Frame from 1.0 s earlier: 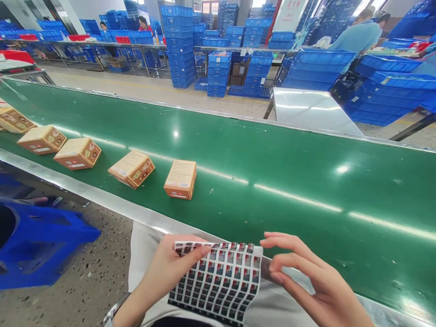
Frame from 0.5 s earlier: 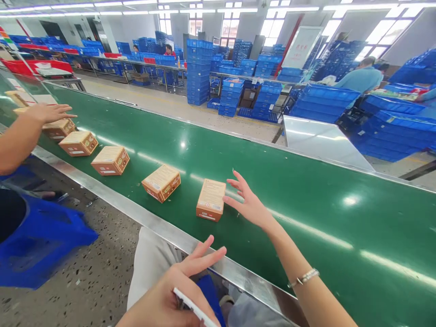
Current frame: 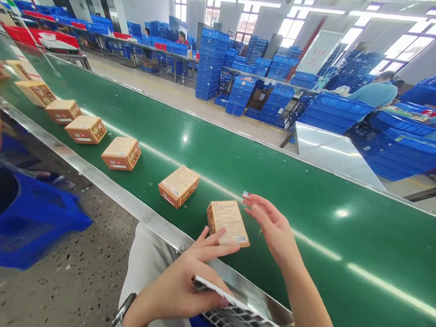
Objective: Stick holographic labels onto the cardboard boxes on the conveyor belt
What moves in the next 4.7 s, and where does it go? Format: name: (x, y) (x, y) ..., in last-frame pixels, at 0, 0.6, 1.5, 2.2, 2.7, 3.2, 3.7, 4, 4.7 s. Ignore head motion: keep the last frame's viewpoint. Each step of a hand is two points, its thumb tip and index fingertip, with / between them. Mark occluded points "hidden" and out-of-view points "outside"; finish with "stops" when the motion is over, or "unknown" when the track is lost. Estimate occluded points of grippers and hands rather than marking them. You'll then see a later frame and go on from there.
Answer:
sheet of holographic labels: (228, 309) outside outside (213, 307) (220, 304) (221, 326) outside outside outside
tan and brown cardboard box: (228, 223) (246, 236) (275, 254) outside stops
tan and brown cardboard box: (178, 186) (178, 186) (178, 186) (178, 186) (178, 186) (249, 238) (267, 250) (276, 256) outside
small holographic label: (246, 194) (256, 227) (408, 315) stops
small holographic label: hidden hidden hidden hidden hidden (264, 231) (276, 241) (288, 247) (323, 265)
left hand: (226, 302)/(236, 304) (245, 324)/outside outside (214, 274)/(219, 287) (217, 264)/(221, 282) (226, 300)/(242, 319) (246, 322)/outside outside (239, 285)/(248, 306)
right hand: (250, 204)/(245, 197) (259, 224)/(255, 231) (287, 231)/(293, 235) (253, 232)/(240, 218) (280, 287)/(270, 293) (266, 228)/(256, 229) (279, 237)/(274, 238) (285, 243)/(283, 250) (301, 305)/(289, 299)

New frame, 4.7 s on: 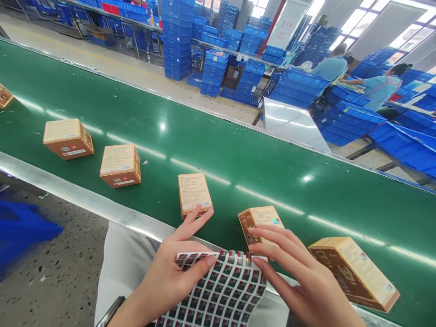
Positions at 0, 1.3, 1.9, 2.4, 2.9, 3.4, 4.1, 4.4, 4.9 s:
sheet of holographic labels: (217, 291) (234, 300) (214, 289) (199, 282) (195, 284) (211, 287) (208, 280) (194, 281) (194, 270)
tan and brown cardboard box: (195, 195) (233, 211) (355, 265) stops
tan and brown cardboard box: (121, 165) (121, 165) (121, 165) (121, 165) (205, 198) (214, 204) (274, 232) stops
tan and brown cardboard box: (68, 138) (68, 138) (68, 138) (68, 138) (68, 138) (68, 138) (68, 138) (68, 138) (198, 191)
left hand: (210, 253)/(219, 268) (228, 277)/(232, 292) (209, 252)/(210, 269) (194, 244)/(200, 259) (198, 264)/(208, 271) (214, 271)/(225, 281) (205, 252)/(211, 263) (201, 245)/(206, 256) (203, 235)/(206, 241)
right hand: (258, 256)/(250, 254) (240, 197)/(244, 202) (248, 252)/(239, 252) (237, 230)/(237, 237) (221, 183)/(219, 184) (229, 191)/(230, 195) (240, 245)/(232, 244) (226, 249)/(220, 255) (211, 173)/(209, 178)

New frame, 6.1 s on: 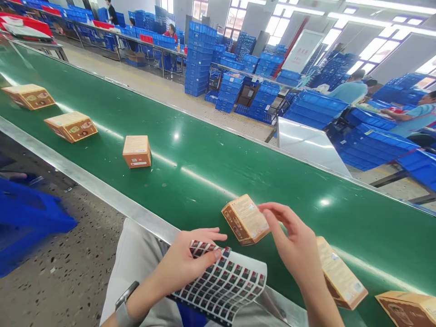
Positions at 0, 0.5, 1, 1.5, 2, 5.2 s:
sheet of holographic labels: (221, 283) (206, 283) (196, 267) (167, 231) (176, 238) hidden
left hand: (221, 253)/(225, 261) (211, 258)/(221, 267) (183, 251)/(184, 262) (173, 196)/(162, 206) (183, 202)/(186, 202) unknown
right hand: (263, 211)/(259, 210) (234, 250)/(224, 253) (213, 193)/(212, 190) (184, 158)/(184, 160) (192, 164)/(192, 169) unknown

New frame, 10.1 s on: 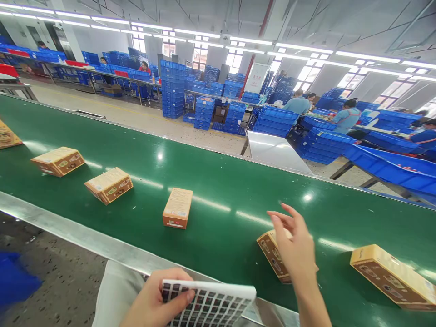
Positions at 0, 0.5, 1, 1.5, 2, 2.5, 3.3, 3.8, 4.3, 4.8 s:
sheet of holographic labels: (208, 304) (181, 318) (211, 314) outside (224, 326) (213, 312) outside (200, 311) (212, 326) outside
tan and brown cardboard box: (178, 208) (189, 231) (201, 239) (215, 245) (230, 249) (282, 269) stops
tan and brown cardboard box: (109, 185) (109, 185) (109, 185) (109, 185) (109, 185) (109, 185) (109, 185) (187, 236) (198, 240) (213, 245)
small holographic label: hidden hidden (204, 223) (221, 233) hidden hidden (292, 263) stops
small holographic label: hidden hidden hidden hidden hidden hidden hidden (195, 196) (210, 228) (235, 236)
left hand: (197, 288)/(191, 303) (193, 324)/(198, 310) (193, 324)/(208, 320) outside outside (209, 284)/(203, 311) (190, 326)/outside (175, 309)/(191, 311) outside outside
right hand: (271, 214)/(276, 206) (194, 225)/(193, 192) (210, 223)/(210, 229) (225, 231)/(225, 239) (236, 228)/(245, 219) (233, 270)/(226, 262) (206, 205)/(212, 189) (202, 212)/(201, 199) (218, 226)/(218, 232) (229, 233)/(232, 239)

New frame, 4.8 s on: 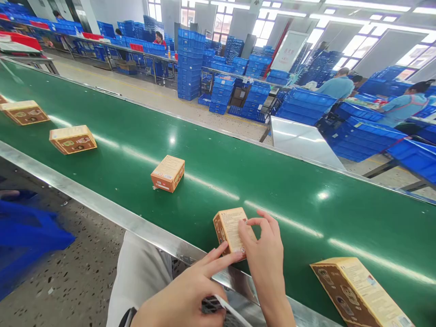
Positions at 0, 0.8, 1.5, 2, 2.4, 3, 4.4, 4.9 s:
sheet of holographic labels: (225, 313) (221, 306) (208, 302) (215, 300) (215, 302) (236, 318) (219, 296) (221, 309)
tan and brown cardboard box: (233, 233) (311, 269) stops
tan and brown cardboard box: (168, 174) (168, 174) (168, 174) (213, 222) (224, 227) (242, 236) (297, 259) (297, 259)
small holographic label: (257, 227) (326, 256) (326, 256) (326, 256) (326, 256) (326, 256) hidden hidden
small holographic label: hidden hidden hidden (229, 186) (233, 219) (250, 228) (301, 249) (301, 249)
left hand: (211, 310)/outside (221, 279)/(203, 296) (219, 304)/(209, 321) (191, 292)/(209, 300) (196, 297)/(212, 312) (223, 313)/(230, 324) (208, 265)/(200, 237) (206, 277)/(200, 272)
right hand: (243, 221)/(245, 227) (239, 265)/(230, 257) (212, 181)/(225, 162) (224, 207)/(226, 191) (236, 218)/(232, 223) (251, 224)/(249, 231) (247, 274)/(247, 250) (237, 285)/(236, 290)

